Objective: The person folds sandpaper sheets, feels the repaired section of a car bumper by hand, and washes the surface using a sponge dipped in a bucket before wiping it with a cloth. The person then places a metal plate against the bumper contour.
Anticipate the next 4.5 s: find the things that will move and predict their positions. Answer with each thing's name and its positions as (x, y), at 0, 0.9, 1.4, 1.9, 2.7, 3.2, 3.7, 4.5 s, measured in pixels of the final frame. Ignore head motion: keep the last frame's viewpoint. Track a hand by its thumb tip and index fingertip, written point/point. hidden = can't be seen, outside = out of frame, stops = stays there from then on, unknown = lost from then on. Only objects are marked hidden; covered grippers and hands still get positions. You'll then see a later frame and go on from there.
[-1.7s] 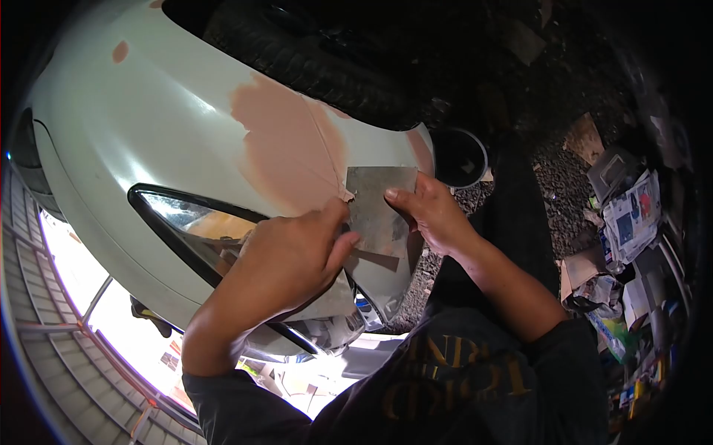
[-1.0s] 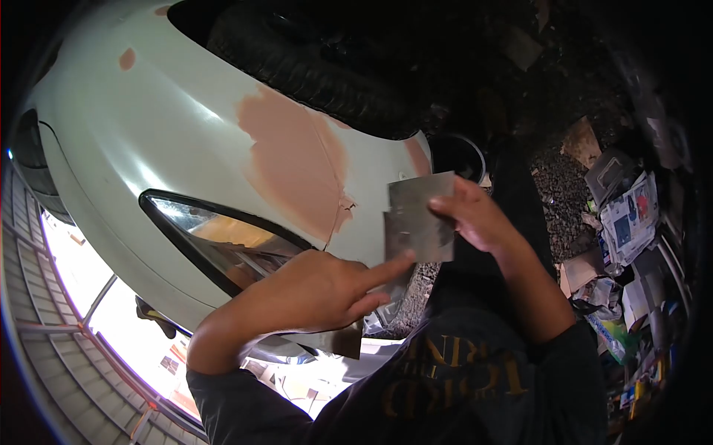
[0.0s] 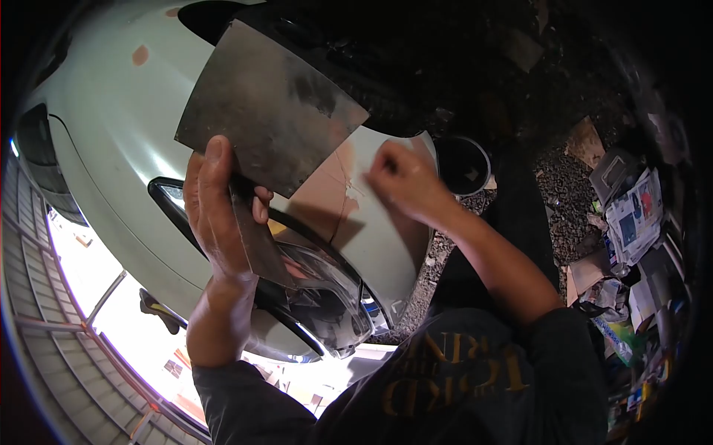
rectangular metal spreader plate: (271, 109) (398, 195) (383, 190) (379, 189) (390, 177) (407, 238) (410, 222) (389, 227)
putty-smeared metal plate: (258, 243) (335, 314) (336, 310) (338, 308) (338, 307) (343, 296) (328, 315) (336, 323)
left hand: (229, 167)/(243, 167) (381, 271)/(360, 254) (379, 263)/(352, 258) (379, 261)/(351, 256) (378, 250)/(358, 248) (364, 227)/(377, 208) (364, 253)/(350, 247) (361, 272)/(356, 225)
right hand: (369, 176)/(380, 174) (412, 222)/(384, 198) (389, 221)/(363, 200) (382, 221)/(359, 195) (391, 199)/(371, 171) (412, 254)/(403, 229) (413, 204)/(403, 194) (396, 208)/(384, 203)

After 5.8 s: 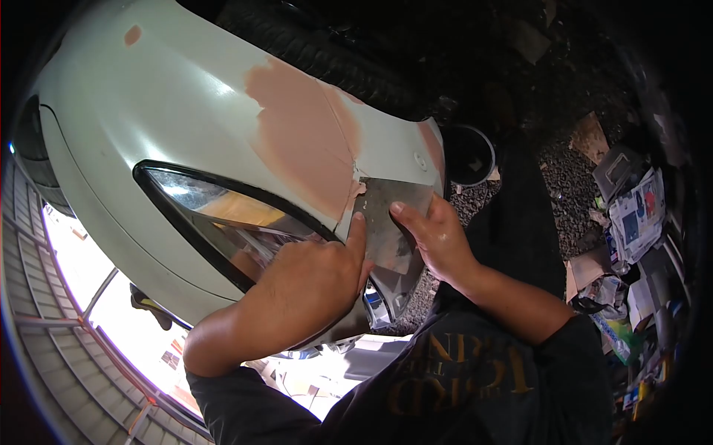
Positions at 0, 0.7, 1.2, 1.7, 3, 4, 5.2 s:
putty-smeared metal plate: (342, 325) (340, 311) (346, 323) (368, 330) (339, 275) (333, 246) (338, 336)
left hand: (365, 268)/(355, 224) (354, 249)/(337, 207) (363, 268)/(356, 208) (415, 295)/(409, 280) (375, 252)/(388, 239) (385, 221)/(396, 208) (406, 281)/(401, 269)
right hand: (397, 205)/(387, 194) (398, 192)/(386, 184) (401, 194)/(390, 185) (586, 165)/(587, 160) (429, 141)/(409, 141) (402, 149)/(376, 124) (369, 141)/(392, 114)

